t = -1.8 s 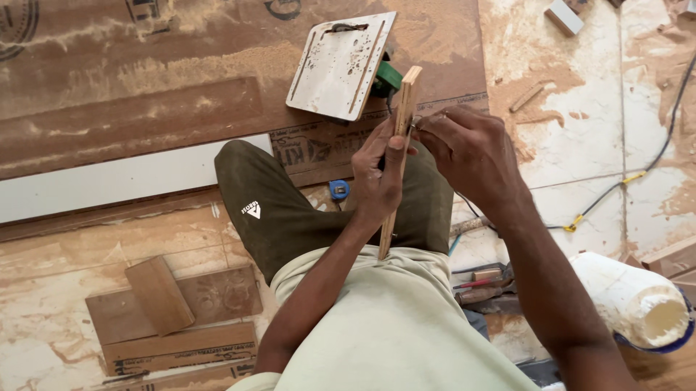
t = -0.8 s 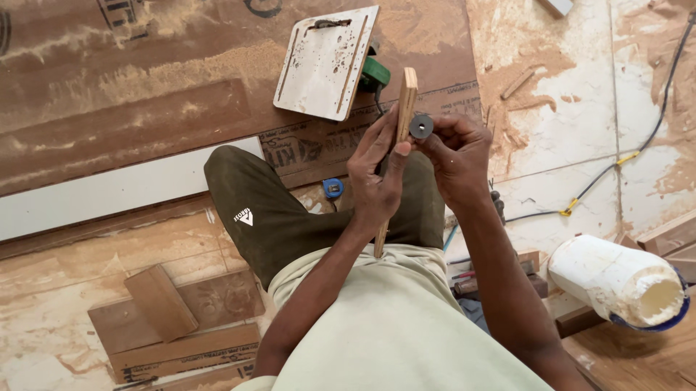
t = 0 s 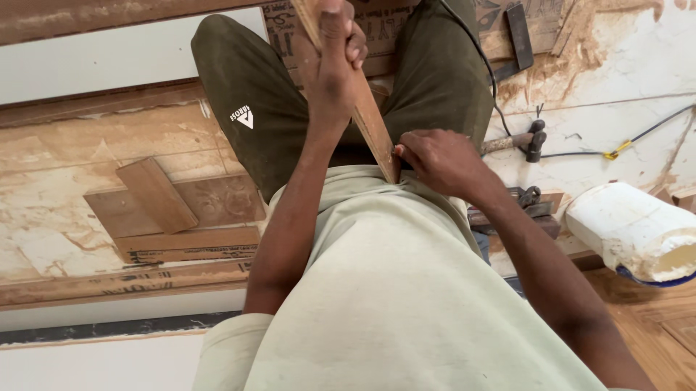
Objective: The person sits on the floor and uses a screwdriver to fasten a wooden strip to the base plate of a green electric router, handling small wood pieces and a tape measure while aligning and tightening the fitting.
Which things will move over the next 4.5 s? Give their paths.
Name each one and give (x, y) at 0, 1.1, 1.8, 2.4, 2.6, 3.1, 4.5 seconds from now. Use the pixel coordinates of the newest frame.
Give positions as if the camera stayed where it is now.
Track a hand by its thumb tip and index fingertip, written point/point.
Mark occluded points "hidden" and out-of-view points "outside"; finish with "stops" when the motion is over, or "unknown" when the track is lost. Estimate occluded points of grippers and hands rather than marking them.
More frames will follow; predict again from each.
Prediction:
narrow wooden strip: (346, 76) (385, 62) (376, 61) (260, 106) (233, 187) (284, 251) (196, 77)
small metal screw: hidden hidden (404, 155) (418, 130) hidden hidden hidden
left hand: (330, 11)/(345, 29) (404, 10)/outside (386, 5)/outside (177, 69)/(196, 29) (130, 195)/(138, 149) (199, 294)/(196, 253) (165, 79)/(179, 85)
right hand: (401, 151)/(410, 155) (417, 158)/(407, 153) (405, 160)/(411, 151) (411, 141)/(404, 136) (363, 74)/(363, 91) (324, 49)/(314, 36) (240, 72)/(211, 38)

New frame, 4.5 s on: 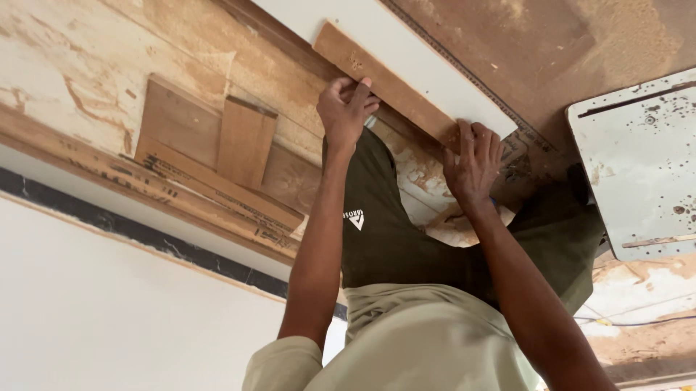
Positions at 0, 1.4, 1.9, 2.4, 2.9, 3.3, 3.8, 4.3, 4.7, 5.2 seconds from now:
narrow wooden strip: (391, 89) (373, 11) stops
green power cutter with white base plate: (644, 163) (665, 168) outside (466, 157) (424, 98) (419, 94) (408, 93) (410, 92) (409, 93) (397, 100)
left hand: (368, 72)/(366, 76) (621, 112)/(610, 99) (671, 65)/outside (269, 52)/(262, 9) (339, 214)/(322, 196) (342, 212)/(322, 193) (343, 211)/(322, 192) (342, 210)/(323, 191) (344, 209)/(324, 189) (351, 207)/(328, 185)
right hand: (443, 141)/(459, 107) outside/(669, 170) outside (522, 206)/(519, 191) (448, 147)/(457, 134) (445, 145)/(450, 132) (430, 140)/(439, 124) (429, 142)/(439, 125) (422, 141)/(435, 125) (406, 155)/(430, 123)

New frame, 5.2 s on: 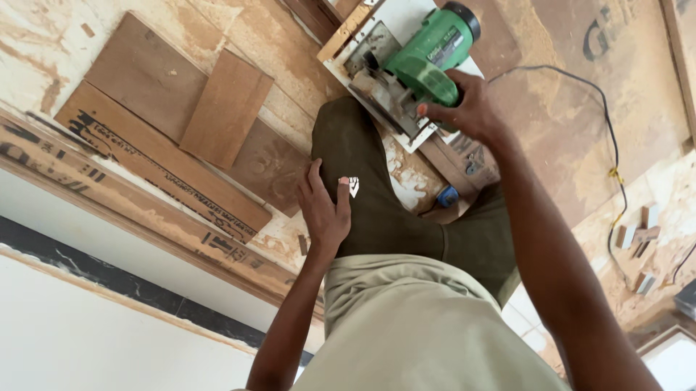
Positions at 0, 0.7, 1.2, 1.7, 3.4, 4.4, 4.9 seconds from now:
green power cutter with white base plate: (405, 63) (415, 74) stops
left hand: (344, 180)/(318, 160) (328, 184)/(301, 164) (352, 189)/(349, 164) (475, 172)/(479, 150) (463, 175)/(477, 170) unknown
right hand: (412, 111)/(428, 89) (581, 216)/(567, 214) (461, 269)/(455, 269) (412, 310)/(417, 308) (338, 315)/(328, 323) (367, 384)/(363, 377) (384, 378)/(381, 376)

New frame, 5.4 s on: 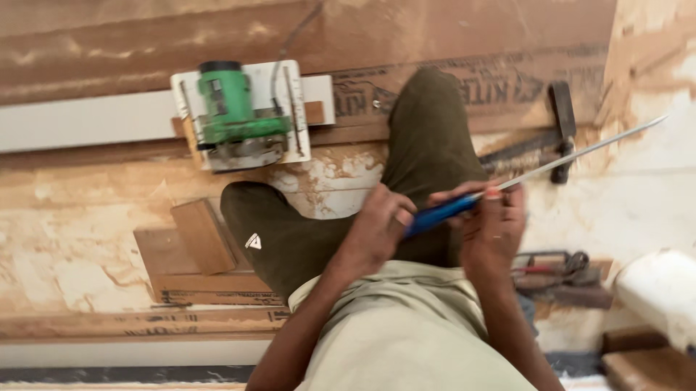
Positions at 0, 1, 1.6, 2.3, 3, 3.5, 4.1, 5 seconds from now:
long blue-handled screwdriver: (511, 182) (360, 232) (354, 228) (336, 209) (213, 195) (321, 75) (327, 189) (329, 177)
large grey washer with screw: hidden hidden hidden hidden hidden hidden (252, 196) (237, 205)
left hand: (399, 213)/(399, 214) (318, 258)/(302, 258) (313, 262)/(297, 264) (302, 259)/(287, 254) (238, 230)/(243, 240) (312, 170)/(323, 160) (225, 193)/(227, 181) (220, 194)/(225, 180)
right hand: (494, 191)/(492, 190) (430, 218)/(416, 208) (431, 210)/(415, 203) (413, 170)/(398, 167) (214, 201)/(178, 180) (357, 122)/(368, 116) (377, 196)/(353, 180) (375, 189)/(367, 167)

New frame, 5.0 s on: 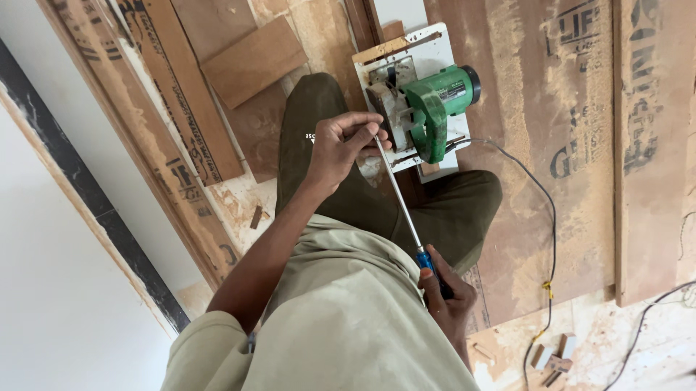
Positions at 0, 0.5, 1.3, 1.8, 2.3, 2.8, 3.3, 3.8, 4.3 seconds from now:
long blue-handled screwdriver: (408, 217) (406, 200) (421, 191) (418, 196) (411, 195) (412, 191) (441, 174) (503, 43) (525, 52)
large grey washer with screw: (353, 134) (344, 128) (336, 111) (352, 108) (375, 105) hidden hidden hidden hidden
left hand: (375, 125)/(382, 120) (356, 107)/(357, 95) (343, 105)/(340, 78) (356, 106)/(353, 83) (372, 103)/(378, 84) (374, 101)/(380, 84) (389, 97)/(397, 82) (440, 56)/(448, 48) (450, 50)/(467, 35)
right hand: (424, 268)/(430, 249) (424, 242)/(431, 224) (437, 247)/(444, 228) (431, 252)/(441, 235) (424, 246)/(437, 228) (426, 242)/(440, 225) (461, 220)/(477, 200) (550, 43)/(561, 38) (566, 45)/(582, 45)

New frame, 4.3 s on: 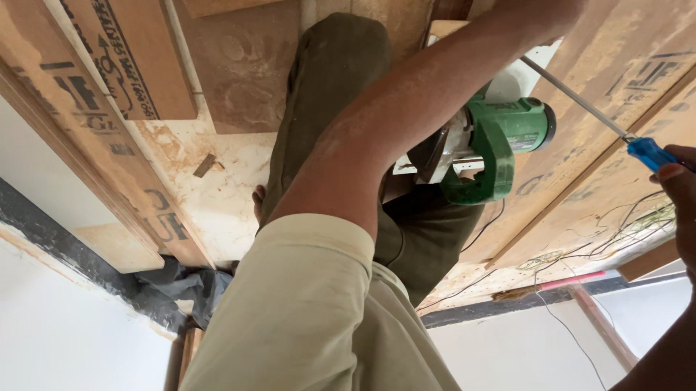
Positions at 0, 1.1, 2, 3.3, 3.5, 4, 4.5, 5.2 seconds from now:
long blue-handled screwdriver: (611, 125) (620, 119) (590, 102) (583, 131) (593, 123) (583, 131) (582, 139) (584, 127)
left hand: (536, 45)/(565, 33) (522, 62)/(603, 16) (664, 187)/outside (497, 65)/(474, 34) (496, 66)/(481, 27) (491, 66)/(479, 24) (493, 71)/(478, 23) (489, 66)/(471, 21)
right hand: (658, 168)/(662, 157) (637, 174)/(654, 157) (622, 191)/(653, 166) (630, 194)/(637, 150) (653, 184)/(656, 170) (629, 166)/(629, 141) (625, 193)/(629, 150) (614, 196)/(622, 154)

